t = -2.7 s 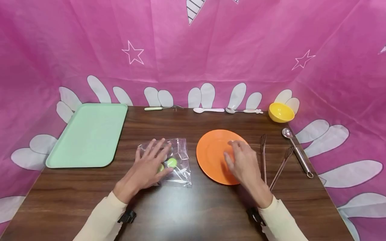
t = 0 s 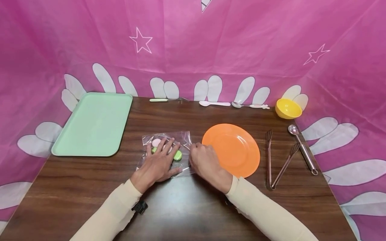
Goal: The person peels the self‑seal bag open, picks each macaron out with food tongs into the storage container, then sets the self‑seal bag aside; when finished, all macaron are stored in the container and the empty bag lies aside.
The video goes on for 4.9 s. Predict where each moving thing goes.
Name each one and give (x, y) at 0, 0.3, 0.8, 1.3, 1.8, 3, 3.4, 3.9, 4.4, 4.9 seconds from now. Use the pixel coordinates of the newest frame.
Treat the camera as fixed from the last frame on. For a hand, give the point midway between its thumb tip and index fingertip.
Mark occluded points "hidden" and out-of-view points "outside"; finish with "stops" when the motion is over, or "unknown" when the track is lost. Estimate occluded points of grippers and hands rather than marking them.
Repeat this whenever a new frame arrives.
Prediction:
clear self-seal plastic bag: (167, 153) (168, 152) (166, 152) (168, 153) (167, 153) (172, 154) (171, 153) (173, 152) (174, 149) (176, 149)
right hand: (197, 155) (205, 150) (195, 151) (200, 151) (189, 141) (203, 138) (207, 145) (208, 153) (234, 150) (281, 161)

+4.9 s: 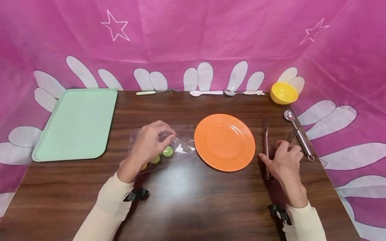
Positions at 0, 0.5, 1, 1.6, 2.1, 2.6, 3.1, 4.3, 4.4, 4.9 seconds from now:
clear self-seal plastic bag: (164, 147) (164, 147) (163, 147) (162, 146) (161, 145) (157, 147) stops
metal food tongs: (275, 149) (279, 151) (249, 146) (205, 149) (185, 153) (182, 159) (225, 152) (225, 153) (220, 157) (200, 153)
green macaron: (168, 151) (168, 151) (168, 151) (168, 151) (168, 151) (161, 152) (201, 136) (224, 128) stops
right hand: (277, 151) (289, 161) (265, 157) (224, 156) (204, 161) (200, 168) (241, 163) (242, 165) (237, 167) (217, 162)

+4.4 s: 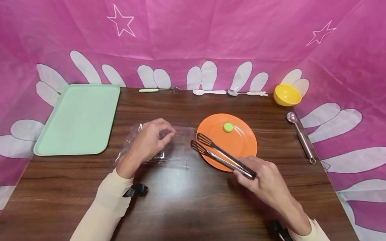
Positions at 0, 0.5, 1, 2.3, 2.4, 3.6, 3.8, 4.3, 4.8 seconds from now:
metal food tongs: (224, 158) (204, 153) (182, 148) (205, 149) (212, 150) (232, 150) (220, 155) (197, 152) (178, 155)
pale pink macaron: hidden hidden hidden (179, 138) (186, 138) (213, 133) (218, 132) stops
right hand: (241, 168) (220, 162) (199, 156) (221, 160) (228, 161) (247, 163) (236, 167) (214, 162) (195, 161)

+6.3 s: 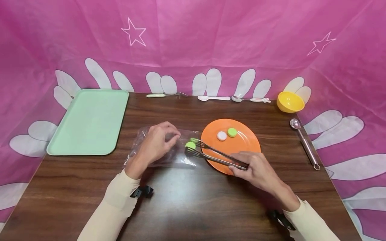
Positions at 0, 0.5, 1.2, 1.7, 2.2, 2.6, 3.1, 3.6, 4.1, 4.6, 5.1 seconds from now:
metal food tongs: (217, 156) (236, 152) (229, 156) (203, 151) (177, 155) (170, 157) (175, 155) (172, 154) (173, 153) (170, 155) (171, 156)
green macaron: (191, 146) (212, 140) stops
right hand: (234, 165) (252, 162) (246, 167) (217, 159) (193, 159) (187, 159) (191, 160) (189, 157) stops

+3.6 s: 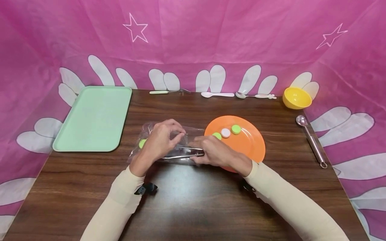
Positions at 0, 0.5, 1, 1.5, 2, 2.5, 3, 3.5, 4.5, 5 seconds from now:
metal food tongs: (175, 152) (176, 151) (173, 153) (174, 154) (184, 145) (185, 142) (184, 142) (203, 148) (261, 157) (235, 154)
pale pink macaron: hidden hidden hidden hidden (153, 132) (153, 132) (153, 132) (182, 135) (235, 141) (234, 141)
right hand: (192, 155) (192, 155) (189, 155) (190, 156) (194, 148) (195, 144) (194, 145) (217, 156) (280, 171) (251, 165)

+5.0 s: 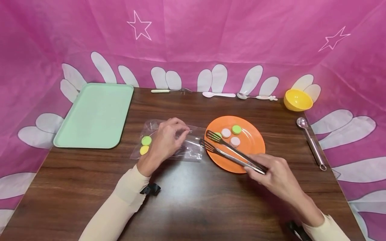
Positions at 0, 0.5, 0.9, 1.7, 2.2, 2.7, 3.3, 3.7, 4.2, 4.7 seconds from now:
metal food tongs: (235, 154) (202, 144) (188, 143) (187, 146) (185, 146) (188, 148) (189, 147) (202, 144) (198, 144) (211, 146)
green macaron: (147, 141) (147, 141) (147, 141) (147, 141) (145, 141) (154, 138) (157, 136) (165, 136) (175, 135) (185, 134)
yellow macaron: (144, 150) (144, 150) (144, 150) (144, 150) (144, 150) (147, 151) (148, 150) (154, 150) stops
left hand: (192, 132) (193, 132) (196, 133) (195, 133) (196, 134) (196, 134) (198, 135) (200, 136) (200, 135) (198, 134)
right hand: (251, 166) (215, 151) (196, 148) (194, 149) (190, 151) (199, 150) (200, 150) (212, 150) (208, 150) (223, 153)

